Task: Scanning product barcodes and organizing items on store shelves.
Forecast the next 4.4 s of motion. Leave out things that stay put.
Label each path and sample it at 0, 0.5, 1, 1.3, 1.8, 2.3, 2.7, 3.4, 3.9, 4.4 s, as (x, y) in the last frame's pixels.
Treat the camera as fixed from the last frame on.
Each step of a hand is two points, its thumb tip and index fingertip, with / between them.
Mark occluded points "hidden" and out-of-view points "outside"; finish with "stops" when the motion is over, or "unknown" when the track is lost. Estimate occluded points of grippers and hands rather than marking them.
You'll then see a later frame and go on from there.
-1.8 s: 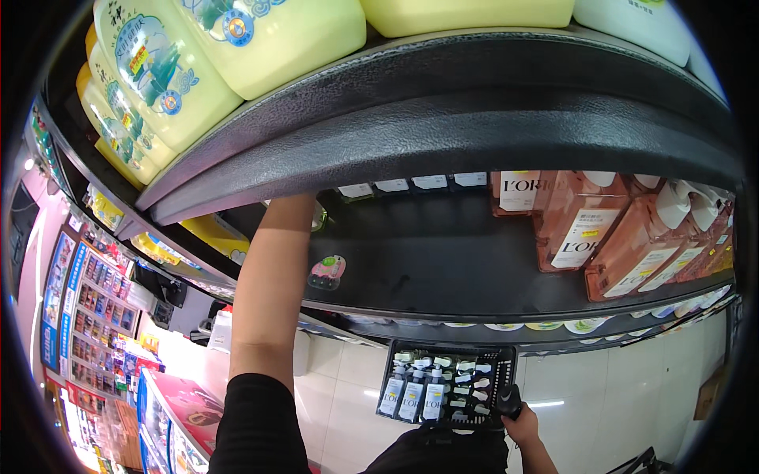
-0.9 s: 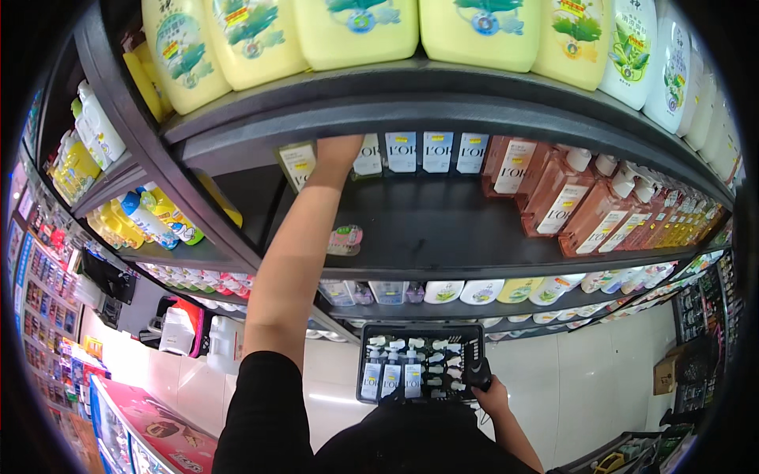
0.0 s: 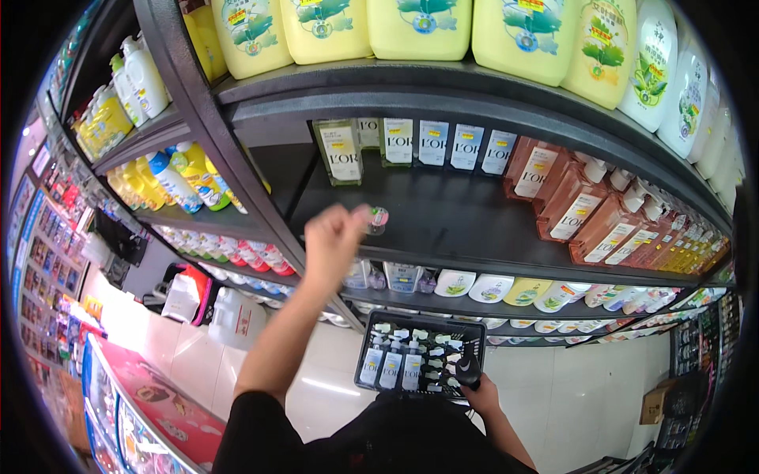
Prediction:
black barcode scanner: (467, 370) (489, 373) (487, 372) (486, 373) (484, 373) (487, 376) (488, 374) (484, 377) (493, 385) (501, 418)
pale green L'OR bottle: (340, 152) (343, 146) (362, 139) stops
left hand: (364, 216)/(354, 237) (356, 152)/(328, 151) (374, 143)/(348, 139) (375, 144)/(349, 147) (410, 148)/(390, 149) (414, 139)/(404, 142) (424, 131)/(418, 122) (429, 239)/(409, 246) (384, 355)/(377, 364) (385, 359)/(381, 367)
right hand: (462, 388)/(473, 379) (482, 388)/(492, 381) (480, 388)/(491, 381) (479, 388)/(490, 381) (477, 389)/(488, 382) (478, 391)/(491, 384) (481, 389)/(492, 383) (476, 391)/(488, 386) (488, 399)/(498, 395) (494, 428)/(503, 425)

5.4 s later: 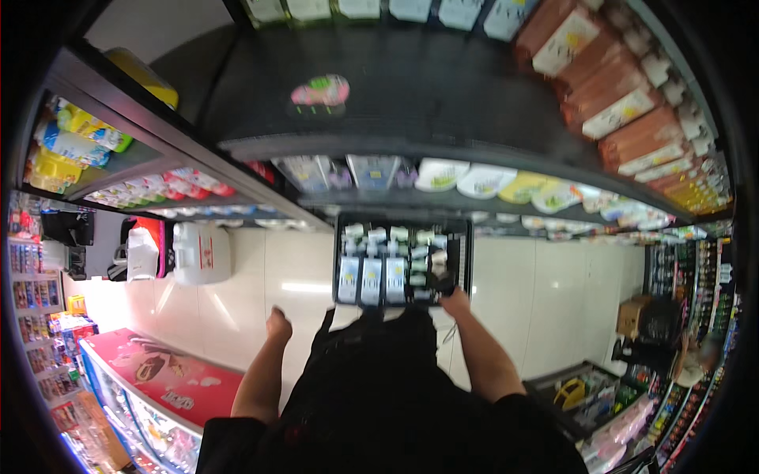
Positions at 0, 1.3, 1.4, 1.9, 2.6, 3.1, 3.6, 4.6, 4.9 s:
black barcode scanner: (444, 283) (455, 270) (454, 264) (455, 268) (451, 274) (464, 288) (502, 310) (491, 323) (484, 338)
left hand: (281, 318)/(280, 315) (305, 302)/(306, 305) (306, 301)/(307, 302) (298, 289)/(297, 298) (325, 302)/(327, 303) (341, 261)/(370, 266) (393, 258)/(396, 267) outside outside
right hand: (441, 298)/(453, 291) (451, 288)/(459, 278) (451, 286)/(455, 279) (454, 282)/(464, 272) (453, 286)/(460, 272) (462, 303)/(479, 272) (493, 321)/(510, 305) (482, 333)/(498, 317) (472, 342)/(483, 333)

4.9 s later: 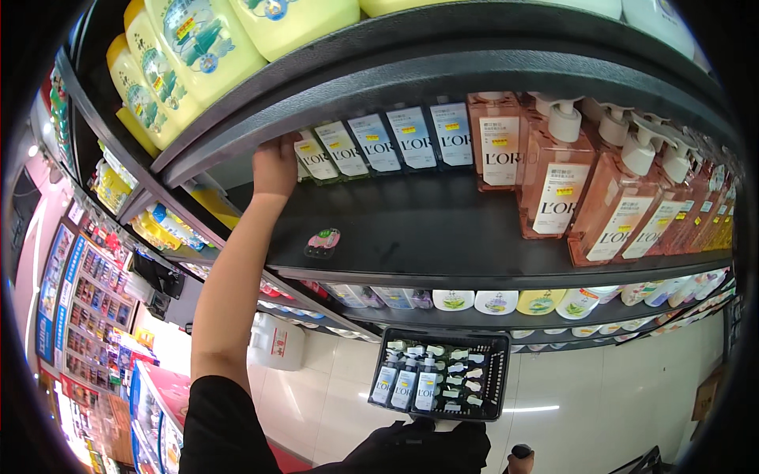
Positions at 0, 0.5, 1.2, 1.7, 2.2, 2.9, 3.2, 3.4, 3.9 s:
black barcode scanner: (521, 453) (519, 448) (513, 451) (513, 451) (541, 452) (530, 452) (519, 443) (516, 446) (527, 456)
left hand: (286, 134)/(291, 134) (318, 89)/(309, 68) (308, 100)/(301, 83) (326, 293)/(322, 308) (384, 382)/(379, 382) (376, 373)/(375, 375) (370, 372)/(367, 368) (384, 377)/(376, 366) (388, 384)/(375, 371)
right hand: (506, 456)/(522, 448) (507, 454)/(527, 445) (500, 456)/(519, 449) (503, 457)/(517, 450) (529, 460)/(541, 451) (520, 462)/(530, 449) (510, 453)/(520, 440) (506, 455)/(516, 443) (516, 464)/(528, 451)

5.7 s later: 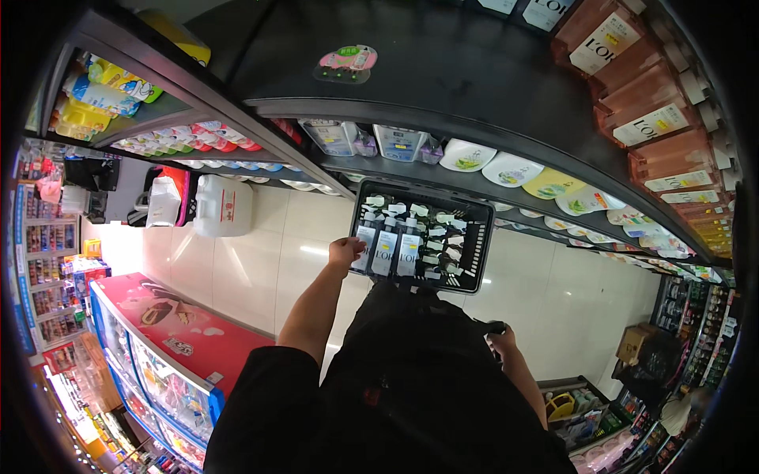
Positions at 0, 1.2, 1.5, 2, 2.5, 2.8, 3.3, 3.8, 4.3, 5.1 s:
black barcode scanner: (495, 328) (503, 319) (503, 307) (496, 294) (498, 313) (508, 359) (509, 293) (498, 323) (481, 333) (524, 300)
left hand: (355, 237)/(359, 243) (345, 243)/(351, 257) (357, 239)/(361, 250) (356, 190)/(363, 194) (342, 238)/(342, 246) (350, 249)/(352, 258) (362, 253)/(368, 249) (322, 271)/(325, 271) (338, 230)/(339, 239) (359, 255)/(360, 253)
right hand: (488, 338)/(496, 325) (494, 329)/(502, 317) (496, 320)/(503, 308) (491, 307)/(501, 292) (488, 324)/(494, 326) (488, 375)/(496, 375) (499, 304)/(504, 308) (486, 334)/(492, 338) (468, 341)/(474, 346) (514, 311)/(519, 314)

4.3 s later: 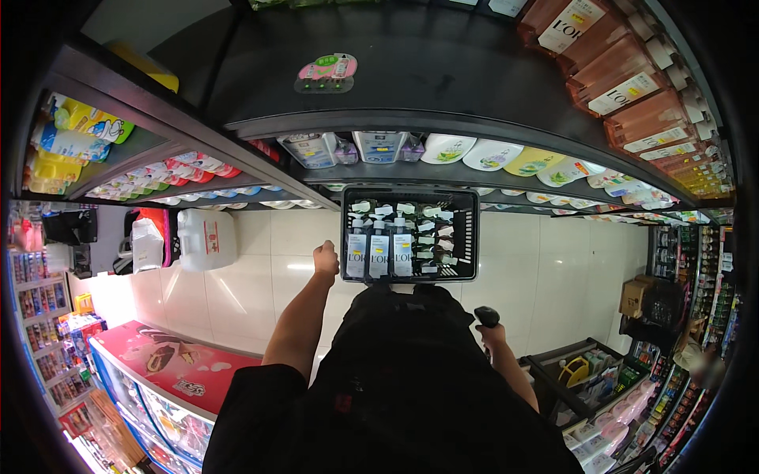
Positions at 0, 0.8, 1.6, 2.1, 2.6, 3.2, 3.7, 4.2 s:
black barcode scanner: (486, 316) (522, 276) (525, 294) (534, 294) (535, 293) (532, 286) (556, 231) (571, 242)
pale blue L'OR pump bottle: (403, 252) (403, 252) (403, 252) (402, 243) (404, 244) (426, 255) (505, 240) (536, 243)
left hand: (328, 242)/(331, 251) (353, 263)/(354, 261) (406, 258)/(386, 256) (412, 252)/(386, 251) (411, 257)/(389, 250) (424, 257)/(420, 260) (507, 257)/(492, 229) (512, 238)/(515, 234)
right hand: (475, 327)/(482, 330) (514, 289)/(519, 291) (518, 305)/(523, 308) (527, 306)/(532, 308) (529, 305)/(533, 307) (527, 299)/(531, 300) (539, 267)/(538, 241) (551, 284)/(546, 241)

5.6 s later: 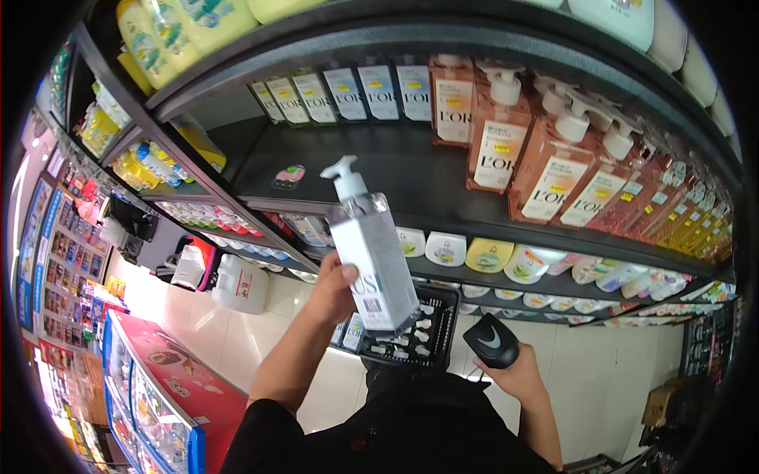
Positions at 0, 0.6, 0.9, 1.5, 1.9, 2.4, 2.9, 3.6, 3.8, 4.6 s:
black barcode scanner: (491, 341) (513, 368) (512, 392) (518, 387) (512, 397) (485, 398) (473, 362) (472, 414) (492, 398) (492, 395)
pale blue L'OR pump bottle: (372, 261) (397, 104) (410, 102) (411, 102) (416, 99) (415, 112) stops
left hand: (352, 267)/(377, 244) (408, 113)/(374, 104) (416, 131)/(377, 111) (424, 153)/(417, 145) (432, 143)/(426, 131) (352, 307)/(348, 313) (303, 353)/(303, 355) (363, 311)/(364, 300) (373, 312)/(388, 304) (337, 332)/(334, 329)
right hand: (477, 363)/(488, 344) (500, 378)/(509, 379) (500, 398)/(508, 402) (505, 394)/(511, 398) (499, 400)/(506, 404) (472, 402)/(481, 406) (461, 371)/(469, 380) (461, 418)/(467, 426) (480, 404)/(484, 414) (480, 400)/(486, 409)

